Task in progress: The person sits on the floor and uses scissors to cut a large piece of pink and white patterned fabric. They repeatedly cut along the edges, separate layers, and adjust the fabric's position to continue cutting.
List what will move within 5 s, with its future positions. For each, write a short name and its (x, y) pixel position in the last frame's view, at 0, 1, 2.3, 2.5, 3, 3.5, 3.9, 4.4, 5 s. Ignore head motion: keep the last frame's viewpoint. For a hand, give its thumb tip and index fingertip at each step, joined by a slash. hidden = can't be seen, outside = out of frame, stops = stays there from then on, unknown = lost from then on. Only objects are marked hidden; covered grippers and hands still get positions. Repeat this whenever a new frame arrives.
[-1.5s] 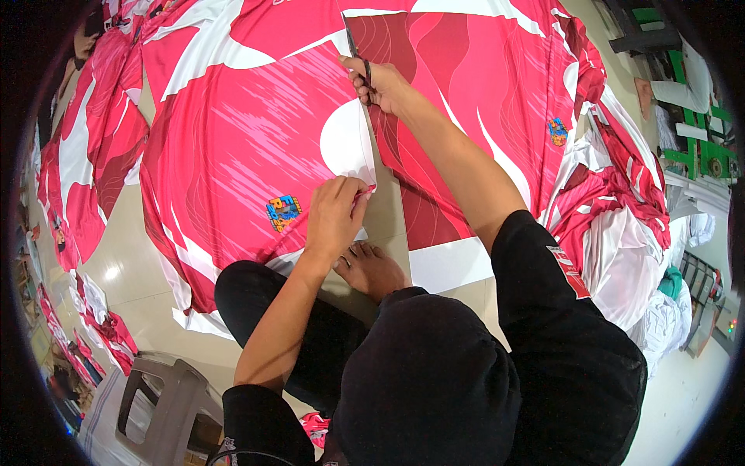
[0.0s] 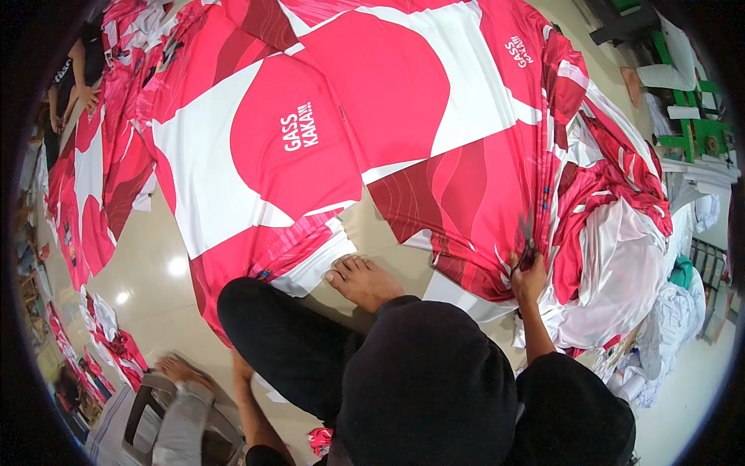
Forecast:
black-handled scissors: (527, 242) (499, 53) (485, 168) (489, 160) (502, 150) (499, 184) (413, 243) (387, 229) (383, 225)
large pink and white patterned fabric: (367, 134) (355, 161) (352, 156) (356, 154) (354, 157) stops
left hand: (254, 348)/(243, 333) (208, 146)/(192, 130) (333, 251)/(338, 212) (278, 186)/(261, 154) unknown
right hand: (515, 257)/(532, 252) (486, 58)/(506, 56) (472, 185)/(495, 174) (478, 175)/(502, 164) (490, 167)/(514, 159) (483, 197)/(507, 190) (408, 259)/(416, 275) (386, 247)/(394, 264) (377, 241)/(388, 254)

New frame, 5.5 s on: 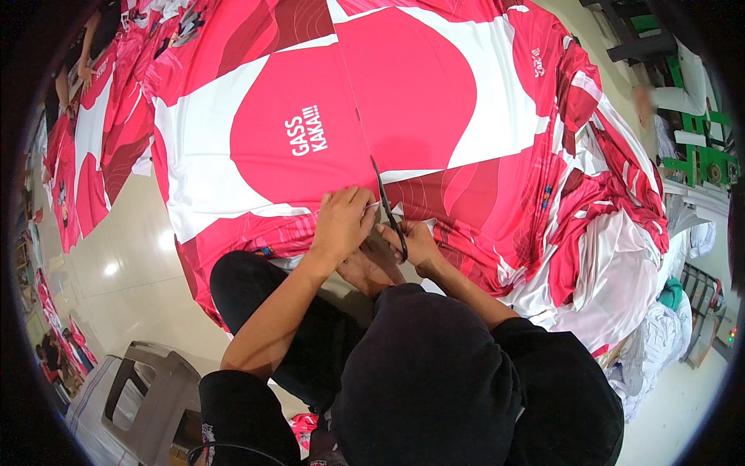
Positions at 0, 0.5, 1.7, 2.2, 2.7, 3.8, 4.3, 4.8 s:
black-handled scissors: (388, 207) (382, 189) (377, 168) (376, 168) (371, 148) (365, 129) (361, 112) (361, 111)
large pink and white patterned fabric: (364, 140) (365, 139) (362, 141) (360, 139) hidden (350, 139) stops
right hand: (380, 227)/(391, 243) (374, 204)/(383, 220) (368, 180)/(382, 201) (366, 180)/(380, 200) (360, 157)/(379, 182) (353, 139)/(372, 159) (350, 118)/(367, 142) (348, 120)/(366, 142)

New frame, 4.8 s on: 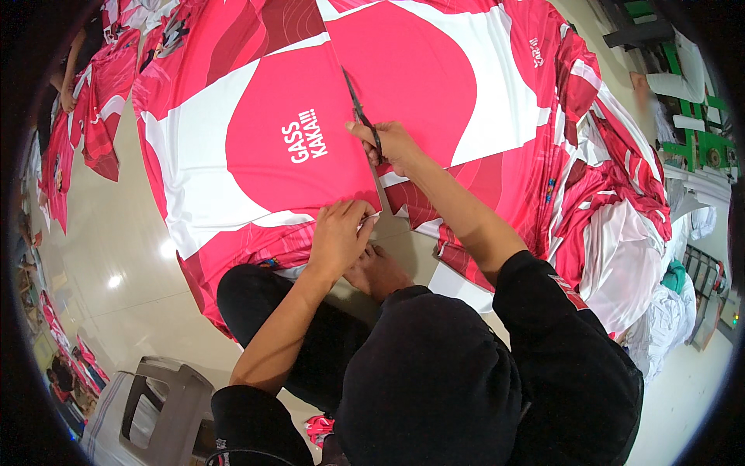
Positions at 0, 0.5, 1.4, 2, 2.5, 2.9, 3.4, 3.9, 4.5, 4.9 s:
black-handled scissors: (360, 113) (354, 96) (350, 84) (349, 83) (498, 93) (535, 189) (461, 30) (498, 43) (539, 137) (452, 106)
large pink and white patterned fabric: (349, 142) (352, 141) (352, 139) (352, 142) (376, 136) (382, 131) (378, 157) (373, 157) (391, 194) (393, 188)
left hand: (373, 220)/(367, 215) (375, 220)/(368, 216) (373, 221)/(368, 218) (376, 221)/(369, 217) (226, 222)/(192, 193) (242, 313)/(226, 287) (206, 118)/(199, 87) (162, 151)/(156, 144) (217, 296)/(214, 287) (195, 277)/(194, 266)
right hand: (347, 124)/(367, 144) (340, 101)/(359, 122) (335, 89)/(351, 107) (332, 88)/(347, 103) (490, 113)/(515, 103) (525, 203)/(545, 193) (476, 57)/(482, 38) (489, 61)/(500, 54) (545, 159)/(550, 151) (453, 126)/(461, 111)

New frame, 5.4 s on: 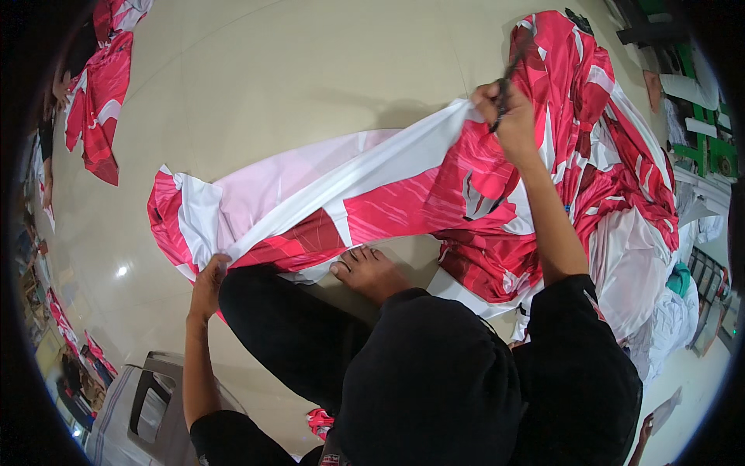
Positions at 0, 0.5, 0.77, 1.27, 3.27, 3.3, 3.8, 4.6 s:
black-handled scissors: (508, 79) (434, 101) (486, 77) hidden (488, 186) (488, 187) (478, 197) (410, 280)
large pink and white patterned fabric: (390, 192) (391, 189) (386, 178) (368, 143) (371, 135) (371, 135) (379, 145) (379, 156)
left hand: (222, 276)/(227, 269) (181, 252)/(179, 262) (151, 255)/(145, 263) (159, 39)/(150, 26) (329, 241)/(322, 225) (328, 243)/(322, 227) (280, 190)/(249, 167) (364, 240)/(361, 225)
right hand: (472, 99)/(480, 97) (453, 113)/(456, 98) (493, 95)/(494, 85) (480, 2)/outside (480, 203)/(506, 192) (480, 205)/(505, 194) (470, 215)/(496, 205) (409, 297)/(414, 303)

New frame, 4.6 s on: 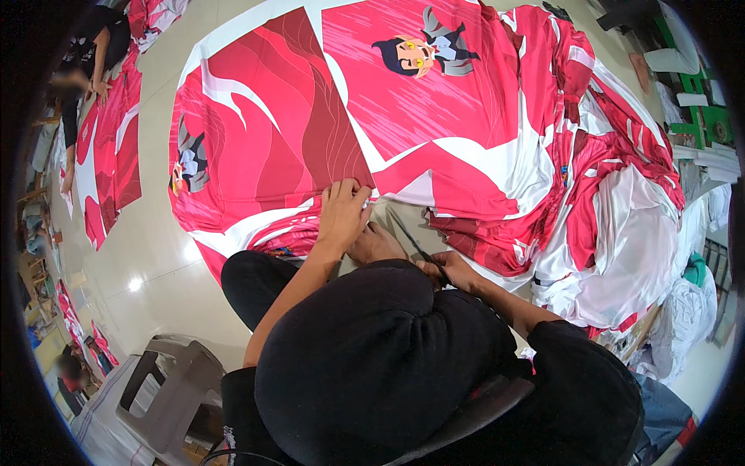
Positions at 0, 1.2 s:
black-handled scissors: (419, 249) (391, 217)
right hand: (418, 263)/(425, 276) (387, 233)/(399, 253)

